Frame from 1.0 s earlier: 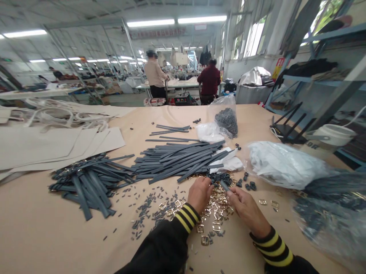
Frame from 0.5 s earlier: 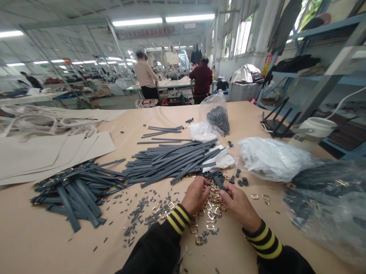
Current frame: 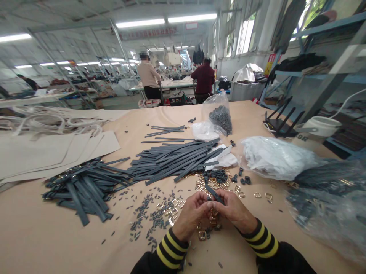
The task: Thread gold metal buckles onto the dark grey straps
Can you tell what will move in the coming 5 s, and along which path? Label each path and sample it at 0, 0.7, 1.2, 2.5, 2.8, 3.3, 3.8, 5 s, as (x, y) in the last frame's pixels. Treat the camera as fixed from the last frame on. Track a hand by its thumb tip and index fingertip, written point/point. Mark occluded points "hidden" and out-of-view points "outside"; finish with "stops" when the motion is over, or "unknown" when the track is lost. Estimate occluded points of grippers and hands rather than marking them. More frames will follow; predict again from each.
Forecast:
dark grey strap: (217, 197) (214, 202) (205, 211) (201, 214) (210, 199) (207, 201) (205, 203) (201, 210)
small dark grey keeper loop: (208, 191) (206, 206) (196, 210) hidden hidden hidden hidden hidden
left hand: (213, 202)/(211, 203) (208, 208)/(212, 208) (199, 208)/(202, 208) (188, 203)/(189, 217) (178, 192)/(182, 190) (188, 205)/(190, 206) (202, 214)/(206, 220) (191, 203)/(192, 205)
right hand: (210, 202)/(211, 201) (208, 209)/(208, 209) (207, 212)/(212, 223) (206, 217)/(210, 225) (217, 206)/(215, 210) (209, 206)/(213, 214) (203, 208)/(206, 217) (202, 213)/(196, 212)

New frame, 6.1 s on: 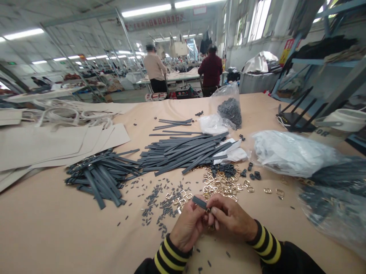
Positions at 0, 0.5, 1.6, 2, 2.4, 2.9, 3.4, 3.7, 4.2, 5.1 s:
dark grey strap: (202, 205) (200, 203) (203, 205) (207, 217) (207, 219) (216, 216) (212, 211) (209, 212) (212, 209) (229, 200)
left hand: (208, 204)/(206, 207) (205, 204)/(210, 208) (206, 208)/(208, 204) (207, 212)/(208, 211) (207, 217)/(207, 220) (205, 207)/(205, 214) (203, 206)/(203, 212) (204, 205)/(204, 211) (204, 205)/(203, 208) (205, 200)/(205, 208)
right hand: (210, 209)/(208, 208) (209, 211)/(208, 214) (208, 204)/(212, 203) (208, 219)/(211, 216) (210, 221)/(212, 232) (209, 225)/(213, 225) (211, 218)/(211, 224) (209, 208)/(218, 225) (210, 213)/(212, 221) (242, 175)/(240, 176)

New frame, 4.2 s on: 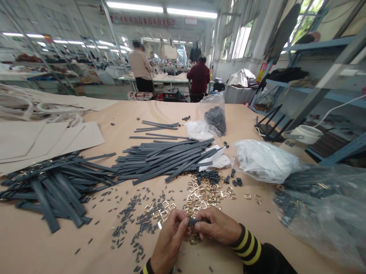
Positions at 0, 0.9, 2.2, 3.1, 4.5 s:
dark grey strap: (197, 222) (215, 210) (217, 201) (217, 202) (196, 222)
left hand: (189, 218)/(188, 221) (190, 212)/(189, 221) (193, 214)/(190, 221) (194, 219)/(197, 221) (193, 217)/(192, 225)
right hand: (195, 227)/(196, 236) (226, 182)/(225, 183) (197, 218)/(195, 217) (191, 221)/(192, 225) (197, 223)/(207, 233)

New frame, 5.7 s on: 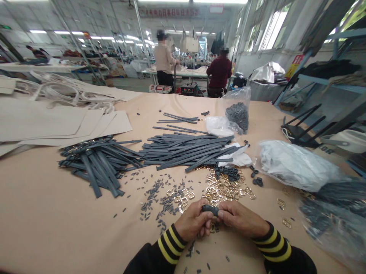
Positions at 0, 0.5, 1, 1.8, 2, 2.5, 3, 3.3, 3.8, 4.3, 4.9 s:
dark grey strap: hidden hidden hidden hidden (210, 157) (221, 153) (206, 196) (210, 203) stops
left hand: (215, 211)/(211, 212) (214, 210)/(212, 215) (218, 214)/(218, 223) (108, 150)/(110, 155) (174, 173)/(176, 171) (183, 176)/(181, 169) (199, 189)/(198, 195) (198, 191)/(198, 194) (201, 193)/(201, 198) stops
right hand: (217, 212)/(221, 224) (218, 214)/(221, 226) (216, 218)/(222, 230) (251, 200)/(250, 204) (227, 174)/(224, 176) (203, 164)/(200, 164) (214, 199)/(211, 198) (215, 205)/(212, 208) (213, 208)/(210, 210) stops

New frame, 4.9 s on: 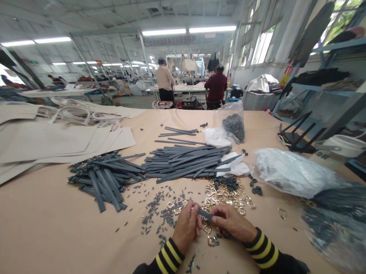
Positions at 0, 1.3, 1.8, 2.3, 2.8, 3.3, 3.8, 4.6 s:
dark grey strap: (208, 216) (211, 216) (216, 219) (244, 224) (243, 224) (244, 228) (240, 215) (241, 216)
gold metal buckle: hidden hidden (201, 210) (209, 212) (208, 213) (206, 213) (207, 208) (208, 209)
right hand: (212, 219)/(211, 222) (213, 217)/(208, 216) (216, 216)/(207, 215) (220, 216)/(217, 215) (217, 218)/(215, 216) (216, 219)/(212, 216) (215, 215)/(212, 210) (215, 213)/(213, 209)

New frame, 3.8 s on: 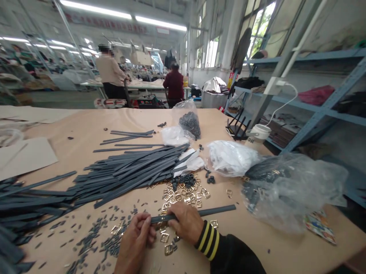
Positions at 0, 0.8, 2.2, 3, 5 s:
dark grey strap: (193, 214) (195, 214) (193, 208) (167, 214) (161, 217)
left hand: (153, 217)/(150, 217) (157, 219)/(152, 214) (155, 219)/(155, 233) (160, 206)/(162, 208) (151, 223)/(151, 226)
right hand: (170, 223)/(167, 218) (170, 221)/(168, 218) (167, 220)/(169, 217) (172, 214)/(173, 220) (165, 223)/(166, 231)

